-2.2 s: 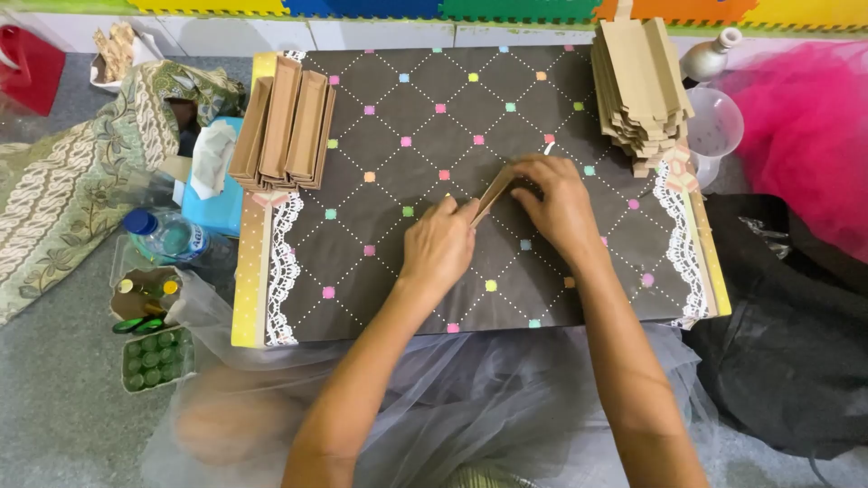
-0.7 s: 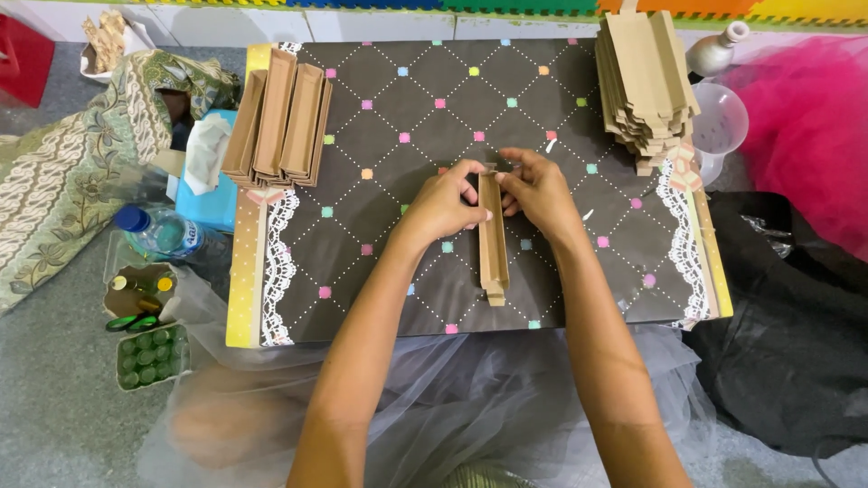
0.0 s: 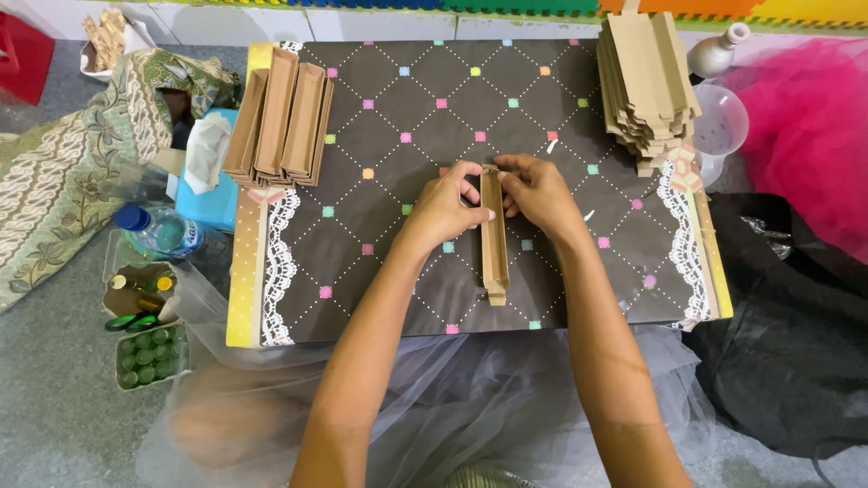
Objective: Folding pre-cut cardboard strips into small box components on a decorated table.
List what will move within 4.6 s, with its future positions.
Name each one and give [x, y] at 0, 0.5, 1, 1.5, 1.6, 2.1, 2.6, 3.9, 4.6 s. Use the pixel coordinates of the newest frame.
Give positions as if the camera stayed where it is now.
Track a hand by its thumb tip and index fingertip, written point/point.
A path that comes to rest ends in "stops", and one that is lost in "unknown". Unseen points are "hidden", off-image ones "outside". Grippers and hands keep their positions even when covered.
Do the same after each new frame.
narrow folded brown cardboard tray: [494, 233] [495, 235] [495, 238] [499, 240] [502, 239] [517, 240] [524, 203] [504, 205] [497, 218]
left hand: [483, 219]/[478, 175] [487, 220]/[479, 174] [489, 222]/[487, 175] [480, 201]/[488, 178] [479, 201]/[486, 177] [474, 199]/[476, 183] [471, 213]/[474, 188] [507, 263]/[490, 214] [486, 210]/[492, 169]
right hand: [503, 178]/[498, 166] [507, 166]/[497, 171] [496, 183]/[494, 181] [497, 181]/[490, 176] [496, 184]/[494, 176] [487, 208]/[488, 170] [498, 214]/[491, 205] [513, 197]/[520, 177] [500, 195]/[501, 172]

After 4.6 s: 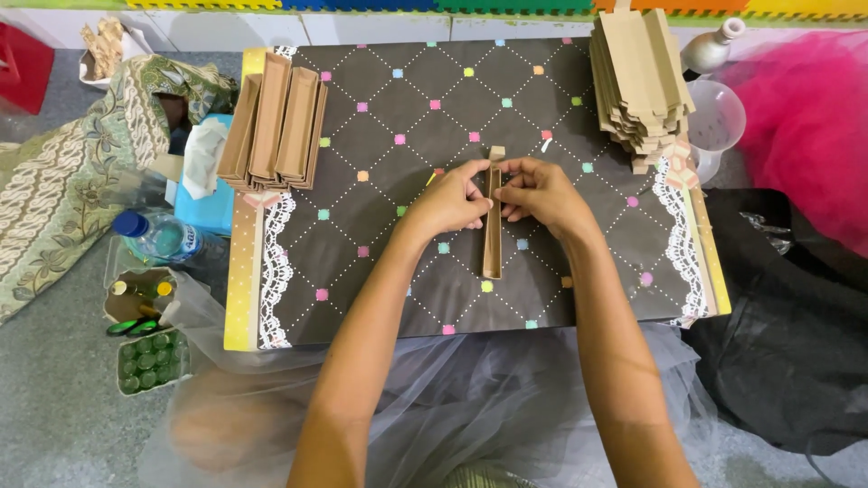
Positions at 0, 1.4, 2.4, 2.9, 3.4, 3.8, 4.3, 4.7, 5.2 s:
narrow folded brown cardboard tray: [494, 217] [494, 238] [496, 235] [499, 233] [503, 200] [491, 185] [492, 184] [489, 182] [461, 177]
left hand: [482, 209]/[488, 169] [485, 219]/[489, 183] [485, 218]/[493, 181] [491, 216]/[494, 177] [470, 199]/[477, 175] [462, 198]/[461, 191] [472, 195]/[472, 191] [474, 194]/[472, 191] [484, 196]/[486, 191]
right hand: [497, 194]/[497, 171] [499, 187]/[499, 183] [501, 188]/[497, 182] [500, 182]/[494, 171] [501, 208]/[494, 190] [503, 194]/[504, 188] [508, 195]/[509, 190] [504, 195]/[509, 190] [498, 198]/[504, 185]

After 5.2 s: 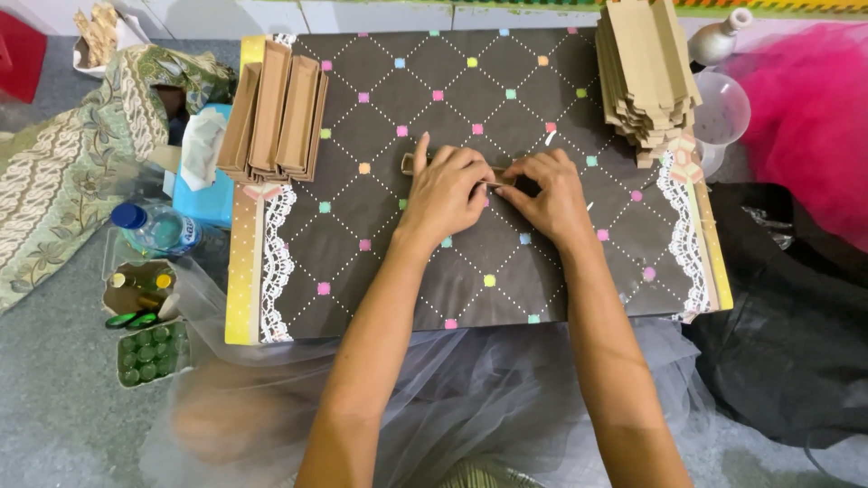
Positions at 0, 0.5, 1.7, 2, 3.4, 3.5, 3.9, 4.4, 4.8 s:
narrow folded brown cardboard tray: [461, 169] [482, 143] [488, 172] [487, 176] [517, 152] [514, 157] [496, 176] [493, 174] [488, 176]
left hand: [484, 189]/[486, 184] [477, 184]/[492, 171] [466, 185]/[466, 177] [472, 187]/[471, 182] [479, 198]/[474, 188] [475, 198]/[471, 189] [468, 195]/[465, 190] stops
right hand: [498, 191]/[504, 177] [486, 202]/[496, 196] [501, 190]/[508, 185] [498, 194]/[505, 187] [494, 198]/[497, 184] [496, 191]/[498, 177] [499, 190]/[505, 185] [511, 187]/[515, 180] [506, 190]/[515, 183]

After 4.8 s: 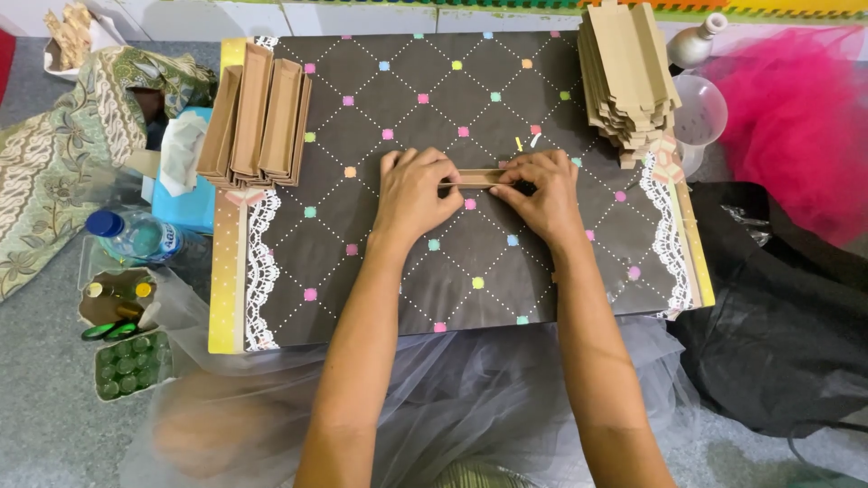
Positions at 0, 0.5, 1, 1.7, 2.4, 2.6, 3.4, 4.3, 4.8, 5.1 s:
narrow folded brown cardboard tray: [475, 178] [462, 181] [470, 146] [478, 178] [474, 180] [464, 179] [477, 140] [483, 176] [475, 175] [467, 176]
left hand: [455, 192]/[455, 186] [455, 188]/[452, 187] [469, 181]/[468, 177] [456, 195]/[456, 188] [458, 190]/[460, 186] [456, 186]/[456, 185] [467, 194]/[468, 181] [463, 194]/[464, 190] stops
right hand: [494, 192]/[502, 184] [474, 208]/[487, 202] [468, 216]/[476, 200] [485, 189]/[493, 186] [480, 196]/[493, 188] [479, 200]/[490, 195] [481, 201]/[487, 185] [486, 190]/[491, 183] [499, 186]/[502, 167] [493, 191]/[503, 173]

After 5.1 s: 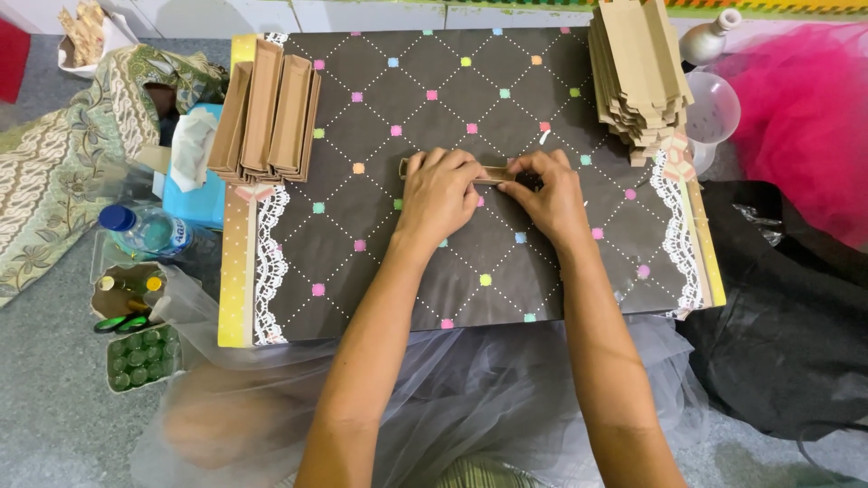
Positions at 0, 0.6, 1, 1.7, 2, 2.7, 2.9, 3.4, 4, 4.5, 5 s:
narrow folded brown cardboard tray: [475, 172] [465, 172] [486, 176] [492, 177] [502, 174] [493, 181] [491, 182] [489, 176] [465, 160] [331, 114] [331, 124]
left hand: [467, 189]/[478, 181] [470, 188]/[472, 186] [474, 187]/[476, 187] [474, 189]/[475, 187] [460, 191]/[473, 160] [476, 195]/[475, 194] [478, 194]/[474, 194] [469, 184]/[470, 185] [425, 186]/[434, 184] [337, 149]/[338, 156] [436, 168]/[419, 158]
right hand: [501, 188]/[511, 169] [493, 193]/[500, 190] [496, 190]/[502, 185] [495, 193]/[499, 184] [506, 186]/[509, 182] [497, 195]/[501, 190] [493, 196]/[499, 191] [500, 186]/[506, 183] [489, 181]/[503, 154] [491, 181]/[506, 163] [577, 114]/[588, 96]

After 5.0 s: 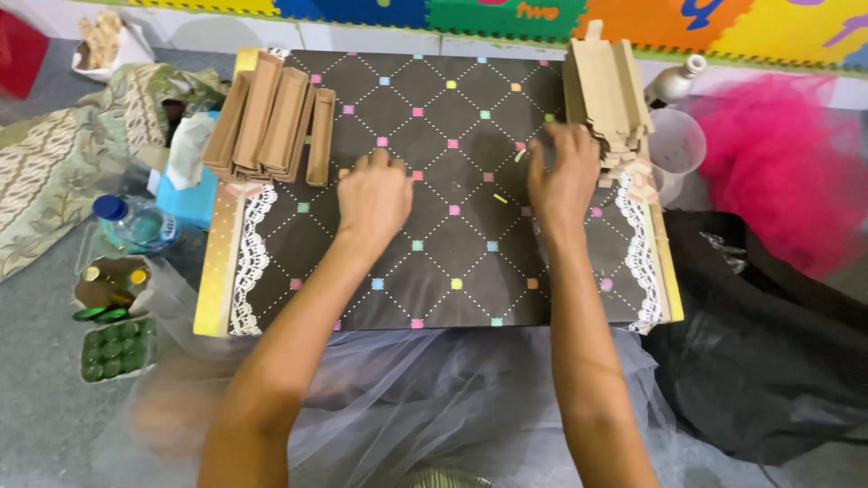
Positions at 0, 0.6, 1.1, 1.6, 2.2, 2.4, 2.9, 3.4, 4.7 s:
flat pre-cut cardboard blank: [609, 87] [592, 85] [528, 95] [441, 188] stops
left hand: [407, 186]/[392, 176] [471, 223]/[467, 216] [447, 198]/[457, 165] [432, 220]/[431, 219] [430, 222]/[425, 230] [425, 218]/[428, 225] [441, 220]/[443, 219] [451, 260]/[448, 225] [445, 262]/[442, 223]
right hand: [535, 145]/[545, 129] [578, 118]/[581, 119] [546, 142]/[545, 139] [463, 225]/[465, 220] [463, 229]/[468, 227] [460, 228]/[466, 224] [470, 230]/[466, 221] [466, 230]/[468, 222] [452, 253]/[454, 224]

